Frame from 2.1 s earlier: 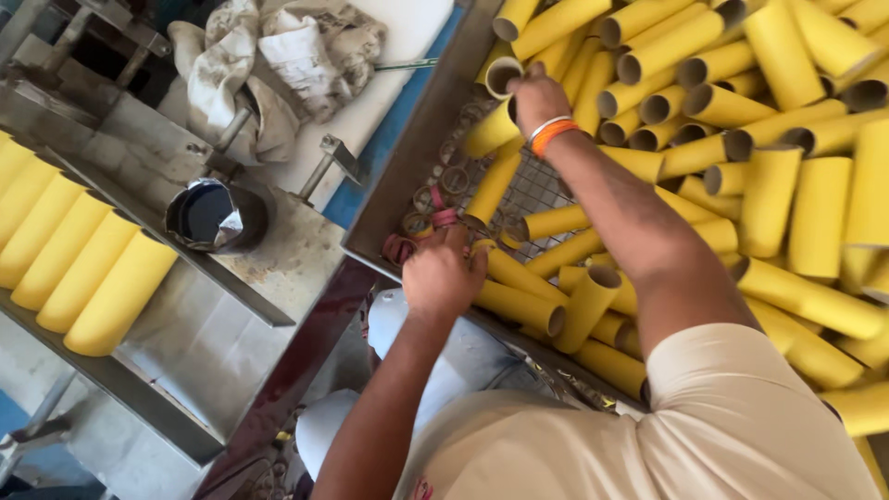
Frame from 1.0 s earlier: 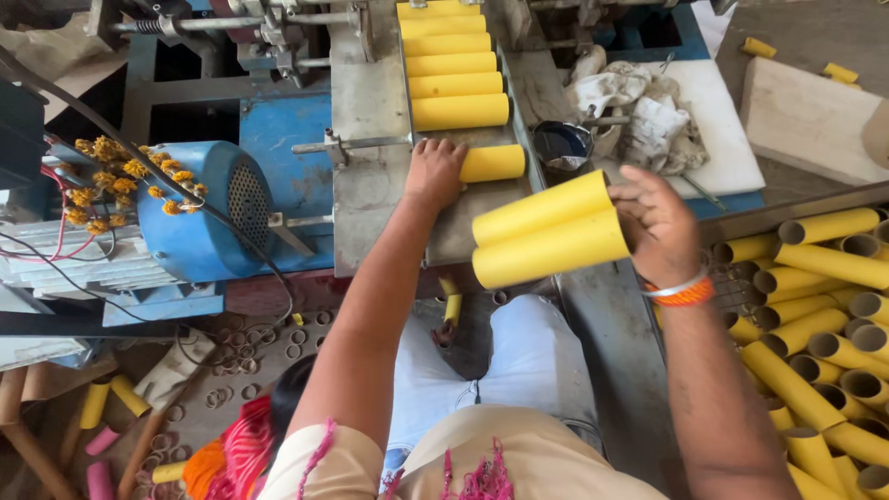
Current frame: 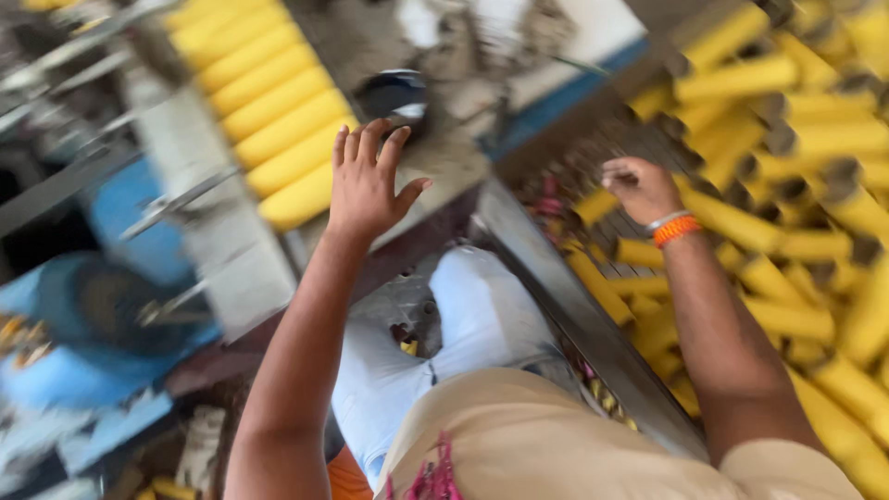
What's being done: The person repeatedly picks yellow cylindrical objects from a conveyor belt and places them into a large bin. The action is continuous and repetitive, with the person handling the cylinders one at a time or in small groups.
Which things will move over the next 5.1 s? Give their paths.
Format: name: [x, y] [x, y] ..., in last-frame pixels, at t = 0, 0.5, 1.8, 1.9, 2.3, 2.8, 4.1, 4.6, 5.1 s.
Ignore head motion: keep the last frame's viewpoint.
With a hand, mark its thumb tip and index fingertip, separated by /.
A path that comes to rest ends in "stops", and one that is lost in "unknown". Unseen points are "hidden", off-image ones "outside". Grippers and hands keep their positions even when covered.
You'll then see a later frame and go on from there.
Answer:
pair of yellow cardboard tubes: hidden [655, 238] [567, 141] [480, 146] [305, 194] [288, 186] [264, 146] [264, 146] hidden
pair of yellow cardboard tubes: hidden hidden hidden hidden hidden hidden [605, 279] [473, 155] [300, 191]
left hand: [427, 192]/[407, 135] [577, 240]/[573, 203] [550, 223]/[517, 115] [513, 219]/[471, 105] [346, 217]/[318, 152] [351, 204]/[322, 143] [576, 226]/[576, 190] [491, 223]/[443, 150] [338, 219]/[295, 179]
right hand: [604, 186]/[600, 171] [595, 233]/[602, 221] [634, 118]/[626, 110] [556, 113]/[548, 99] [380, 144]/[365, 142] [579, 172]/[578, 156] [582, 234]/[573, 225] [534, 105]/[535, 72] [358, 133]/[363, 118]

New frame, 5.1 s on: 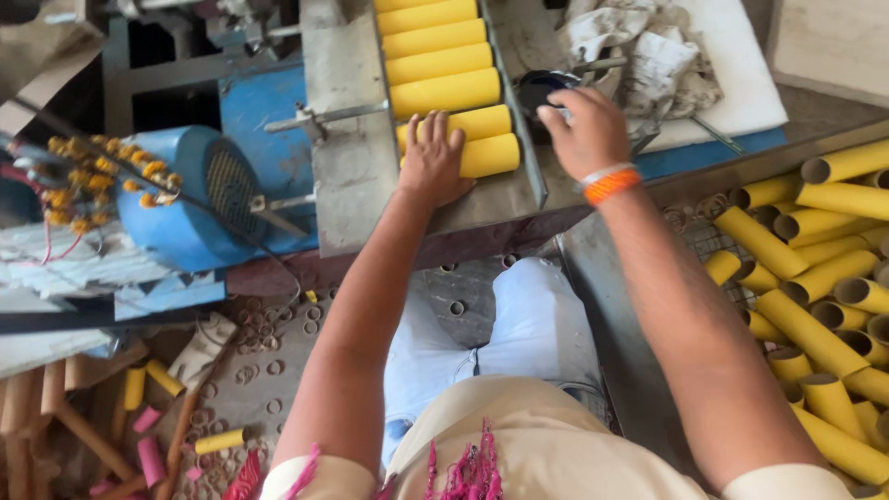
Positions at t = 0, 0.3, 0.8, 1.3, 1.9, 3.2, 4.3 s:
pair of yellow cardboard tubes: [463, 143] [473, 124] [472, 120] [472, 120] [472, 120] hidden hidden
yellow cardboard tube: hidden hidden [615, 357] [607, 333] hidden [433, 141] [430, 94]
pair of yellow cardboard tubes: hidden hidden hidden hidden [766, 373] [545, 232] [443, 146]
left hand: [472, 183]/[455, 132] [500, 178]/[484, 120] [711, 288]/[725, 238] [664, 394]/[670, 374] [679, 359]/[675, 354] [363, 156]/[370, 129] [441, 195]/[427, 139]
right hand: [545, 114]/[556, 103] [714, 225]/[721, 212] [653, 348]/[661, 333] [710, 342]/[715, 340] [743, 358]/[745, 359] [627, 218]/[632, 191] [630, 187]/[635, 169]

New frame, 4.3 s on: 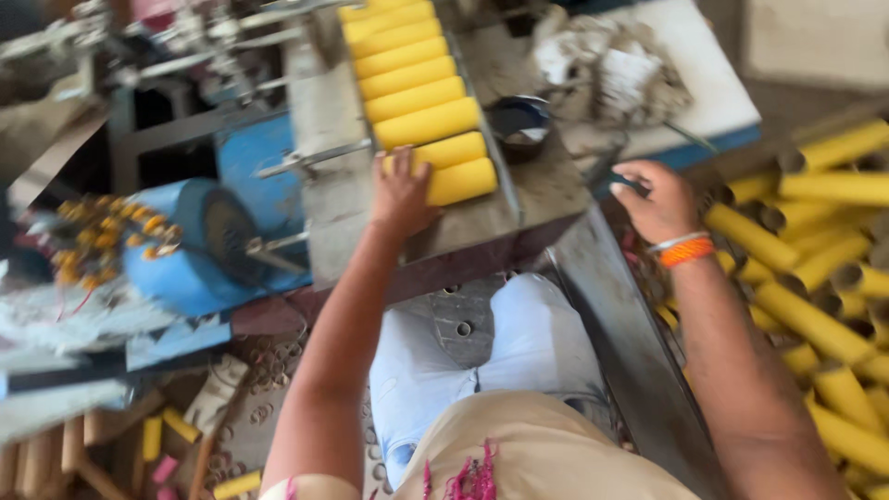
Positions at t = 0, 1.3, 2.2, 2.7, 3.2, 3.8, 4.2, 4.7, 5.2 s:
pair of yellow cardboard tubes: [440, 169] [432, 126] [432, 126] [432, 126] hidden hidden hidden hidden hidden
yellow cardboard tube: hidden hidden hidden [608, 165] [433, 166] [435, 122] stops
yellow cardboard tube: hidden hidden [754, 377] [694, 231] [506, 205] [446, 181] [453, 132] stops
left hand: [441, 215]/[425, 164] [645, 302]/[648, 278] [673, 282]/[686, 249] [592, 208]/[597, 131] [461, 176]/[449, 133] [459, 208]/[454, 156] [647, 257]/[657, 230] [648, 316]/[636, 280] [650, 317]/[645, 283]
right hand: [616, 191]/[618, 174] [629, 373]/[625, 356] [710, 321]/[711, 302] [738, 201]/[750, 172] [542, 165]/[551, 153] [660, 204]/[664, 195] [696, 320]/[707, 313] [672, 312]/[673, 301] [792, 323]/[829, 316]

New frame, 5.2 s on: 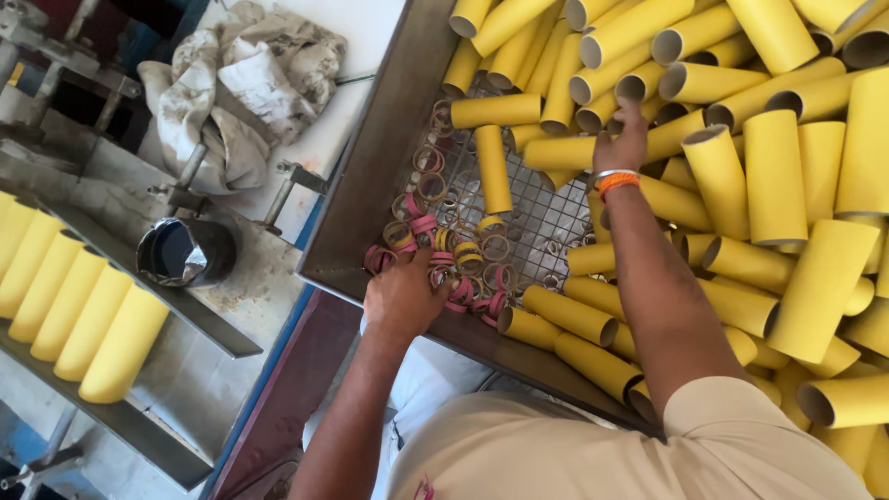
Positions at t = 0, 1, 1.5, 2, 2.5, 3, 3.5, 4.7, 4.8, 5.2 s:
pair of yellow cardboard tubes: hidden [548, 25] [639, 16] [454, 148] [108, 374] [136, 319] [61, 397] hidden hidden hidden
yellow cardboard tube: hidden hidden hidden hidden hidden hidden hidden [87, 458] [51, 408] [81, 341]
left hand: [453, 286]/[428, 257] [451, 269]/[430, 259] [449, 270]/[429, 255] [441, 242]/[402, 204] [243, 312]/[135, 264] [196, 318]/[149, 278] [369, 268]/[366, 225] [168, 332]/[142, 311] [78, 345]/[81, 335] [108, 323]/[63, 346]
right hand: [604, 131]/[624, 100] [594, 43]/[614, 25] [656, 42]/[641, 43] [519, 110]/[521, 78] [212, 231]/[183, 208] [262, 273]/[250, 259] [549, 263]/[544, 241] [378, 337]/[347, 297] [409, 309]/[384, 273] [526, 231]/[518, 194]

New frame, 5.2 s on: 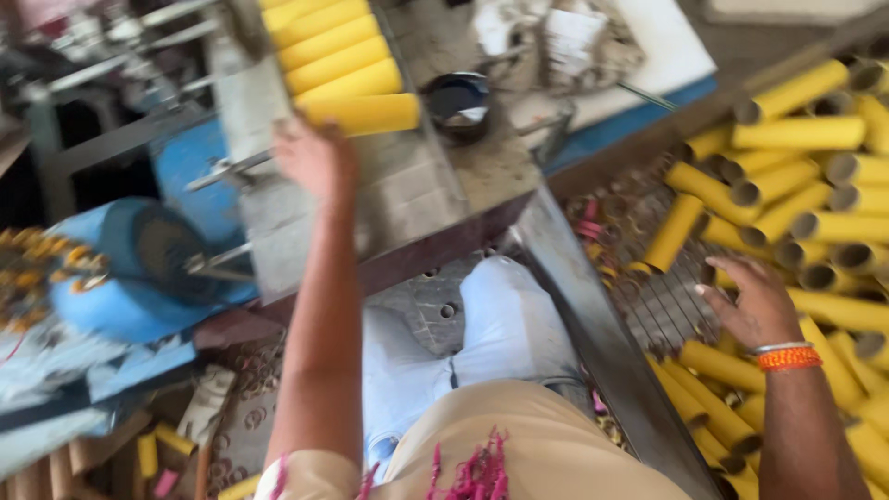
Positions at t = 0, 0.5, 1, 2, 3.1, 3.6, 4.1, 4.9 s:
yellow cardboard tube: [358, 114] [537, 112] [537, 112] hidden hidden hidden hidden hidden
pair of yellow cardboard tubes: hidden outside outside [372, 166] [396, 93] [396, 93] [396, 93] hidden
pair of yellow cardboard tubes: [674, 232] [674, 232] [674, 232] [674, 232] [674, 232] [699, 220] [703, 209] [403, 177]
left hand: [327, 123]/[286, 114] [568, 219]/[557, 179] [616, 261]/[606, 235] [396, 202]/[375, 154] [650, 269]/[648, 235] [634, 275]/[625, 248] [645, 273]/[628, 247] [458, 222]/[429, 167]
right hand: [698, 289]/[710, 257] [871, 324]/outside [873, 338]/outside [451, 152]/[431, 143] [651, 301]/[676, 267] [718, 247]/[716, 237] [730, 223]/[732, 227] [485, 153]/[481, 126]

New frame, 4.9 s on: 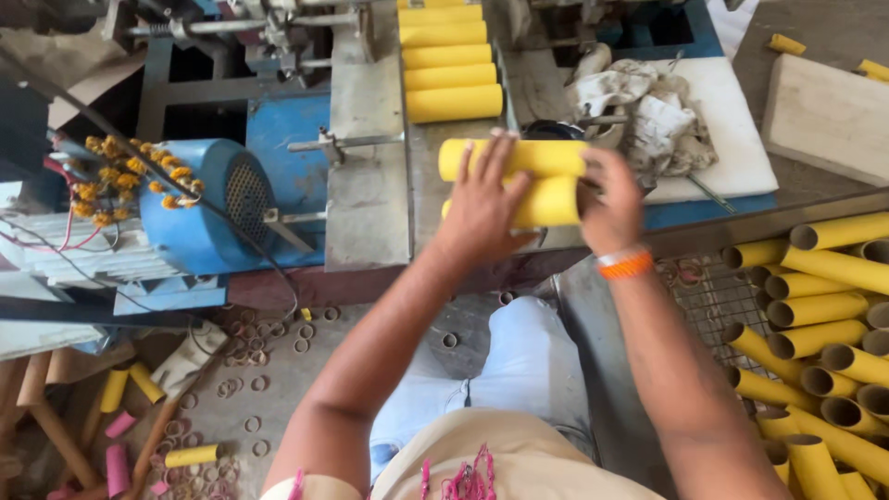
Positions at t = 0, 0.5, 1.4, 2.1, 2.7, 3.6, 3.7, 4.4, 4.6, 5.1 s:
pair of yellow cardboard tubes: [514, 181] [460, 149] [508, 127] hidden hidden hidden hidden hidden hidden hidden
pair of yellow cardboard tubes: hidden hidden [851, 363] [878, 349] [687, 337] [453, 116] [455, 116] [516, 107] hidden hidden
pair of yellow cardboard tubes: hidden hidden hidden outside [715, 392] [456, 173] [454, 172] [463, 156] [463, 156] hidden
left hand: [531, 239]/[525, 181] [444, 186]/[447, 141] [705, 361]/[730, 353] [781, 355]/[805, 353] [664, 311]/[664, 310] [413, 121]/[421, 110] [414, 122]/[422, 109] [635, 208]/[658, 211] [716, 319]/[736, 324] [758, 395]/[772, 378]
right hand: [575, 186]/[582, 161] [615, 245]/[616, 225] [808, 406]/[827, 387] [801, 387]/[816, 383] [729, 390]/[724, 377] [531, 177]/[516, 161] [533, 177]/[518, 160] [695, 441]/[703, 418] outside outside

